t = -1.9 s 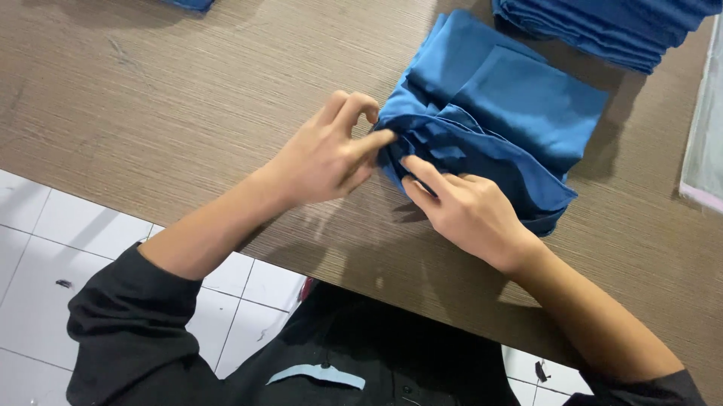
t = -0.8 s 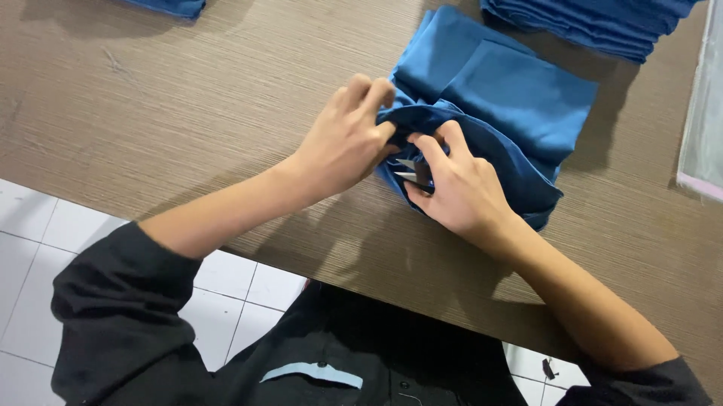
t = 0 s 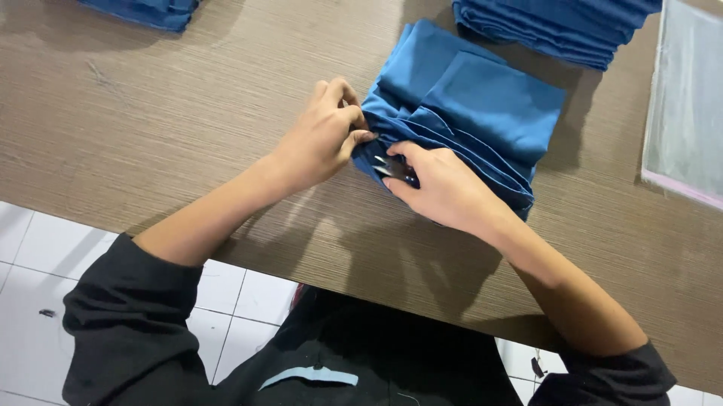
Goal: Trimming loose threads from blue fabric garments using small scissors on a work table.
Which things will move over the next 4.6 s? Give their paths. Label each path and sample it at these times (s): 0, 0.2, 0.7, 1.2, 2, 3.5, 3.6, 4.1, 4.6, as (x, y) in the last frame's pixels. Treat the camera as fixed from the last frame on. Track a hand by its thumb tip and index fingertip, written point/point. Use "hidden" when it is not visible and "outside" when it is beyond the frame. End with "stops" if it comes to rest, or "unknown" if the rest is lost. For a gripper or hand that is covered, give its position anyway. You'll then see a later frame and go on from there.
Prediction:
folded blue garment: (461, 122) (460, 122) (461, 124) (463, 125) (465, 125) (464, 136) (466, 137) (465, 146) (456, 150)
small blue-handled thread snips: (399, 170) (393, 157) (386, 142) (385, 145) (384, 145) (547, 221) (548, 239) (534, 259) (528, 268)
left hand: (371, 134)/(359, 136) (370, 132)/(359, 137) (375, 131)/(362, 131) (375, 134)/(364, 133) (381, 127)/(375, 129) (346, 167)/(354, 149) (324, 167)/(336, 160) (330, 195)/(381, 153) (460, 255)/(461, 252)
right hand: (389, 182)/(386, 151) (392, 168)/(394, 150) (391, 153)/(399, 143) (390, 155)/(395, 147) (381, 153)/(397, 152) (514, 225)/(531, 203) (519, 238)/(532, 238) (532, 246)/(516, 235) (499, 260)/(502, 244)

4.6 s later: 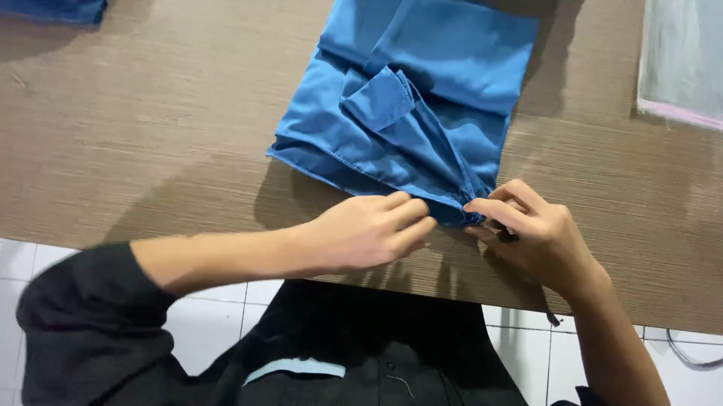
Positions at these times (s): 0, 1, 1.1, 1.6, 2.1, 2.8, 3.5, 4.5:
small blue-handled thread snips: (502, 231) (489, 241) (489, 237) (480, 225) (468, 227) (466, 222) (466, 224) (523, 173)
left hand: (421, 228)/(423, 224) (436, 216)/(433, 212) (426, 207)/(433, 211) (429, 208)/(433, 210) (433, 211)/(437, 212) (442, 211)/(440, 208) (440, 210)/(441, 208) (453, 212)/(443, 201)
right hand: (472, 226)/(471, 209) (478, 246)/(468, 208) (476, 252)/(480, 216) (480, 242)/(493, 226) (466, 242)/(485, 237) (468, 236)/(483, 238) (471, 237)/(480, 234) (521, 189)/(512, 164)

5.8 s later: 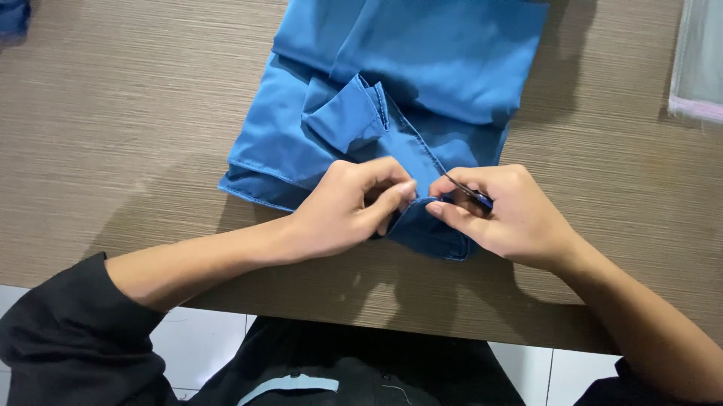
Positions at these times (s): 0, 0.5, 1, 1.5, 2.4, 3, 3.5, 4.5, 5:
folded blue garment: (386, 118) (382, 109) (383, 114) (382, 116) (388, 115) (394, 110) (391, 107) (393, 118) (409, 113)
small blue-handled thread snips: (472, 195) (470, 200) (448, 214) (444, 209) (499, 186) (529, 212) (527, 205) (594, 202) (608, 180)
left hand: (413, 188)/(406, 205) (409, 186)/(402, 194) (416, 206)/(413, 202) (411, 201)/(404, 201) (460, 240)/(481, 232) (444, 243)/(429, 239) (436, 232)/(432, 217) (491, 220)/(494, 213) (529, 190)/(520, 197)
right hand: (431, 208)/(435, 206) (456, 218)/(471, 187) (446, 226)/(462, 224) (445, 221)/(472, 229) (522, 156)/(474, 169) (502, 257)/(498, 228) (495, 223)/(532, 234) (539, 219)/(565, 226) (568, 227)/(618, 206)

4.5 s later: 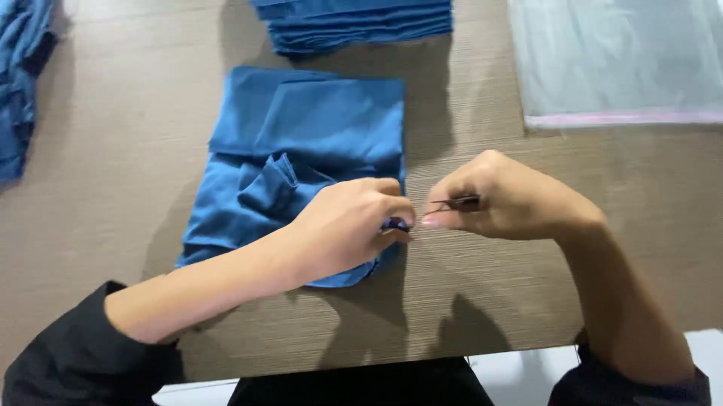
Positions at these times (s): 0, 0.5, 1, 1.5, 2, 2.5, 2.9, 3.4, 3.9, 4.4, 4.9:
small blue-handled thread snips: (460, 203) (485, 185) (441, 204) (432, 208) (430, 208) (434, 200) (427, 199) (427, 197) (423, 196) (414, 199) (414, 202)
left hand: (404, 238)/(405, 232) (421, 206)/(416, 213) (422, 199)/(420, 200) (423, 199)/(417, 201) (417, 193)/(410, 196) (423, 188)/(413, 190) (419, 187)/(413, 190) (424, 191)/(416, 194) (383, 181)/(383, 195) (389, 187)/(386, 198) (388, 181)/(378, 194)
right hand: (425, 226)/(448, 227) (469, 230)/(500, 203) (436, 221)/(439, 223) (424, 223)/(427, 222) (428, 224)/(435, 224) (430, 216)/(423, 215) (421, 213)/(436, 218) (424, 211)/(445, 210) (420, 209)/(418, 209) (407, 214)/(393, 198) (409, 217)/(412, 210)

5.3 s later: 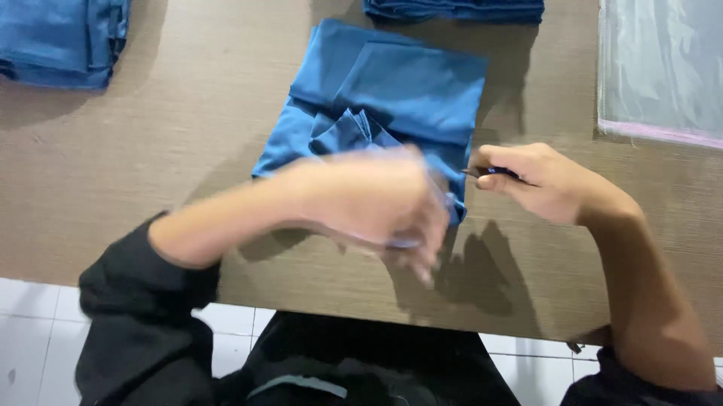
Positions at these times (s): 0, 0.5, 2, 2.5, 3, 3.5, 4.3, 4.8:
folded blue garment: (374, 129) (374, 129) (375, 130) (378, 130) (379, 129) (377, 127) (378, 100) (376, 99)
small blue-handled thread snips: (490, 173) (503, 189) (479, 178) (483, 172) (475, 175) (505, 171) (501, 140) (500, 137)
left hand: (428, 281)/(420, 266) (322, 232)/(316, 219) (457, 165)/(449, 159) (461, 161)/(454, 159) (463, 159)/(458, 157) (438, 243)/(398, 209) (304, 136)/(302, 100) (304, 109)/(295, 80)
right hand: (481, 180)/(487, 187) (465, 224)/(468, 199) (480, 185)/(505, 196) (485, 179)/(505, 192) (475, 183)/(494, 194) (481, 208)/(487, 175) (473, 152)/(480, 156) (472, 146)/(480, 161)

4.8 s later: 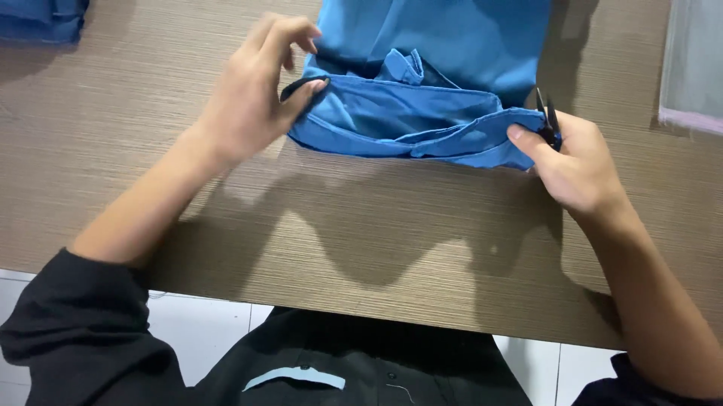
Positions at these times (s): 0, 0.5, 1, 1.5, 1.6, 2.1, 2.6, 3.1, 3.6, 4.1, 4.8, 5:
folded blue garment: (420, 74) (429, 73) (427, 75) (421, 79) (424, 80) (424, 78) (431, 78) (439, 80) (439, 81) (430, 86) (421, 107) (421, 107)
small blue-handled thread snips: (549, 122) (548, 121) (549, 130) (504, 168) (508, 164) (508, 157) (507, 157) (483, 152) (468, 151) (584, 105) (579, 87) (577, 86)
left hand: (324, 80)/(316, 43) (455, 146)/(461, 118) (450, 135)/(449, 138) (450, 123)/(447, 122) (461, 163)/(453, 135) (449, 145)/(456, 142) (456, 125)/(449, 124) (459, 119)/(453, 123) (458, 123)/(455, 128) (418, 189)/(439, 148) (413, 149)/(419, 72) (380, 190)/(402, 157)
right hand: (514, 130)/(522, 148) (512, 130)/(522, 149) (510, 142)/(545, 105) (479, 158)/(496, 157) (483, 161)/(491, 152) (484, 158)/(488, 147) (485, 163)/(492, 151) (471, 166)/(482, 152) (466, 158)/(476, 158) (571, 118)/(585, 95) (572, 108)/(596, 98) (569, 106)/(594, 94)

